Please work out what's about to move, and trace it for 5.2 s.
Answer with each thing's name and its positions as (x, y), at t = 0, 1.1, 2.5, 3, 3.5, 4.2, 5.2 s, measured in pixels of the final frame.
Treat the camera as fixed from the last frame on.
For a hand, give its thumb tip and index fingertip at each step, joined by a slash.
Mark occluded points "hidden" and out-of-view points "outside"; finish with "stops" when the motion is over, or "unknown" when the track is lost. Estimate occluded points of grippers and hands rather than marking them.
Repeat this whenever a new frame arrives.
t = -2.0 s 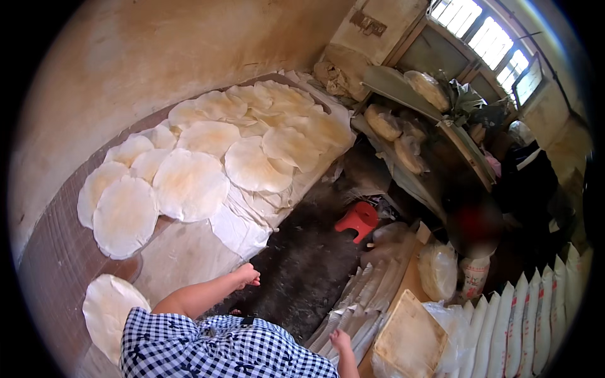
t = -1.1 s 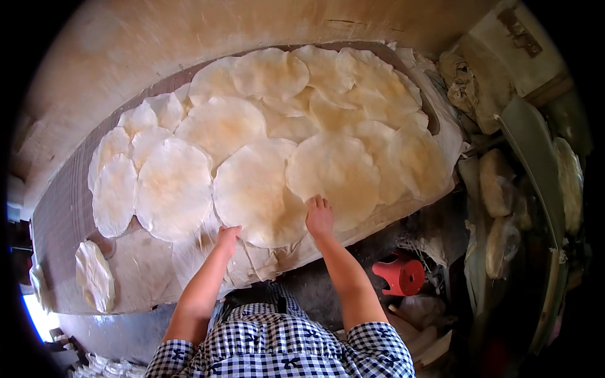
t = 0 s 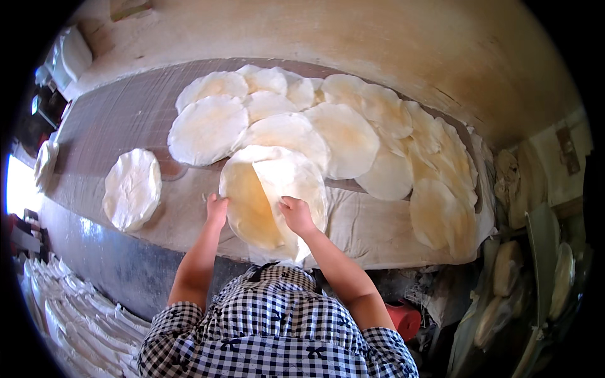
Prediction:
round thin flatbread: (269, 202) (269, 206) (263, 197) (263, 196) (272, 202) (273, 189) (280, 202)
left hand: (231, 197)/(225, 194) (241, 224)/(235, 229) (233, 218)/(232, 211) (237, 215)/(238, 205) (248, 206)/(244, 199) (243, 205)/(237, 196) (274, 213)/(272, 217)
right hand: (283, 205)/(285, 205) (247, 232)/(248, 225) (254, 214)/(257, 214) (274, 210)/(277, 211) (290, 212)/(292, 210) (281, 196)/(283, 194) (287, 182)/(287, 176)

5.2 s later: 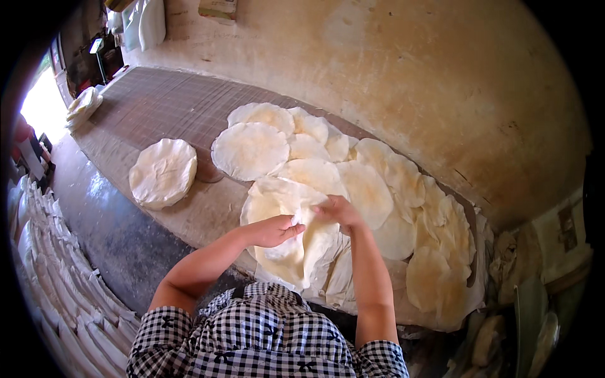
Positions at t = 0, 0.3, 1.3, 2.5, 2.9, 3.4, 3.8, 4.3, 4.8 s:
round thin flatbread: (296, 233) (298, 211) (307, 235) (245, 236) (245, 241) (245, 244) (243, 244) (243, 237) (159, 154)
left hand: (304, 228)/(297, 234) (250, 195)/(253, 199) (222, 221)/(223, 227) (205, 250)/(213, 251) (212, 259)/(206, 255) (207, 260)/(203, 254) (207, 259)/(198, 256) (207, 237)/(207, 235) (130, 160)/(126, 161)
right hand: (316, 211)/(316, 207) (347, 193)/(346, 195) (425, 221)/(426, 223) (259, 275)/(250, 268) (277, 261)/(276, 251) (286, 255)/(288, 255) (286, 252)/(288, 252) (281, 240)/(286, 241) (205, 151)/(209, 158)

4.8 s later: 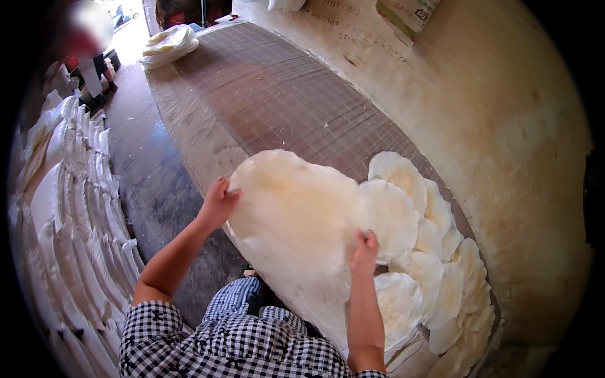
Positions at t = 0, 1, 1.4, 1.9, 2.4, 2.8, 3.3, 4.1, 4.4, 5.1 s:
round thin flatbread: (295, 212) (274, 207) stops
round thin flatbread: (388, 220) (388, 220) (388, 220) (388, 220) (385, 216) (406, 246) (368, 293) (411, 281) (364, 287) (365, 307)
left hand: (241, 196)/(233, 195) (234, 199)/(231, 198) (305, 187)/(286, 179) (309, 181)/(294, 174) (296, 245)/(292, 244) (361, 245)/(364, 245) (338, 284)/(340, 281) (359, 267)/(356, 257) (338, 261)/(339, 256) (329, 308)/(325, 287)
right hand: (356, 232)/(358, 244) (313, 225)/(321, 228) (261, 258)/(279, 232) (342, 245)/(353, 239) (373, 235)/(372, 233) (385, 283)/(386, 281) (344, 307)/(345, 305) (440, 320)/(439, 317) (374, 307)/(374, 308) (422, 332)/(421, 329)

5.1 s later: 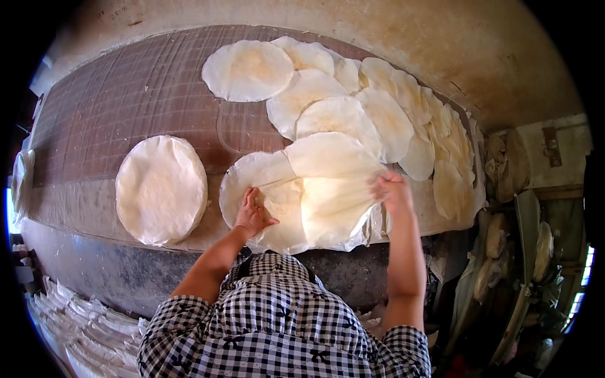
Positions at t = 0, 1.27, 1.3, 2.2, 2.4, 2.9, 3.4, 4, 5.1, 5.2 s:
round thin flatbread: (301, 196) (292, 212) (291, 211) (271, 195) (271, 195) (268, 194) (273, 197) (158, 163) (158, 189) (160, 189)
left hand: (276, 222)/(258, 207) (250, 167)/(261, 175) (252, 171)/(256, 173) (251, 234)/(247, 230) (248, 232)/(244, 229) (241, 229)/(236, 224) (244, 224)/(240, 221) (107, 179)/(100, 173) (139, 222)/(134, 223) (142, 222)/(138, 225)
right hand: (380, 178)/(375, 175) (376, 176)/(361, 176) (377, 173)/(361, 174) (324, 212)/(313, 209) (323, 212)/(316, 207) (317, 206)/(321, 207) (319, 203)/(320, 201) (228, 131)/(217, 104) (208, 185)/(198, 176) (208, 184)/(199, 174)

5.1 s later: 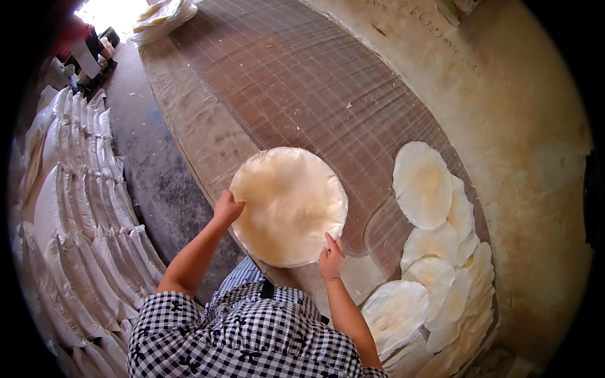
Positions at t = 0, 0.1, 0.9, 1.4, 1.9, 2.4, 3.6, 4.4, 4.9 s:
left hand: (241, 203)/(234, 197) (243, 205)/(235, 200) (273, 186)/(266, 178) (278, 181)/(275, 182) (276, 178)/(272, 177) (277, 187)/(277, 183) (274, 179)/(274, 172) (264, 195)/(253, 185) (307, 247)/(304, 239)
right hand: (327, 249)/(328, 235) (329, 248)/(330, 235) (309, 234)/(318, 212) (301, 169)/(299, 156) (283, 194)/(284, 194) (286, 182)/(287, 181) (316, 237)/(319, 239) (349, 333)/(358, 332) (384, 325)/(383, 325)

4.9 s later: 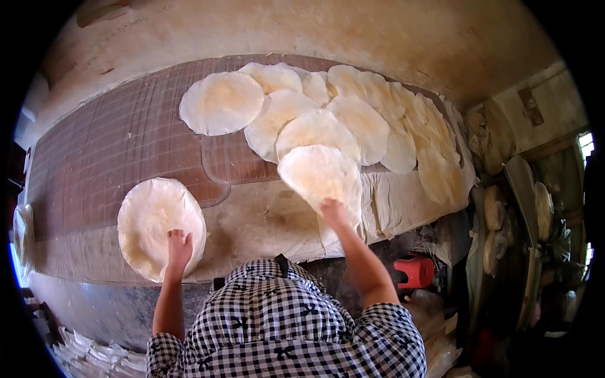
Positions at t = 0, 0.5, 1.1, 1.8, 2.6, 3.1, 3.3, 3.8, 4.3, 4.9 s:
round thin flatbread: (323, 181) (271, 194) (270, 200) (250, 203) (249, 201) (177, 199) (151, 221) (163, 229) stops
left hand: (190, 235)/(184, 233) (256, 210)/(251, 201) (212, 219)/(209, 218) (208, 227)/(213, 223) (215, 226)/(216, 229) (136, 242)/(137, 252) (136, 264)/(137, 274) (152, 273)/(150, 281) (153, 247)/(147, 250) (174, 192)/(163, 200)
right hand: (318, 207)/(320, 207) (269, 190)/(265, 191) (389, 141)/(385, 143) (289, 227)/(281, 220) (294, 195)/(298, 191) (236, 177)/(237, 172) (196, 198)/(197, 193) (201, 209)/(201, 196) (195, 276)/(178, 257) (227, 219)/(220, 209)

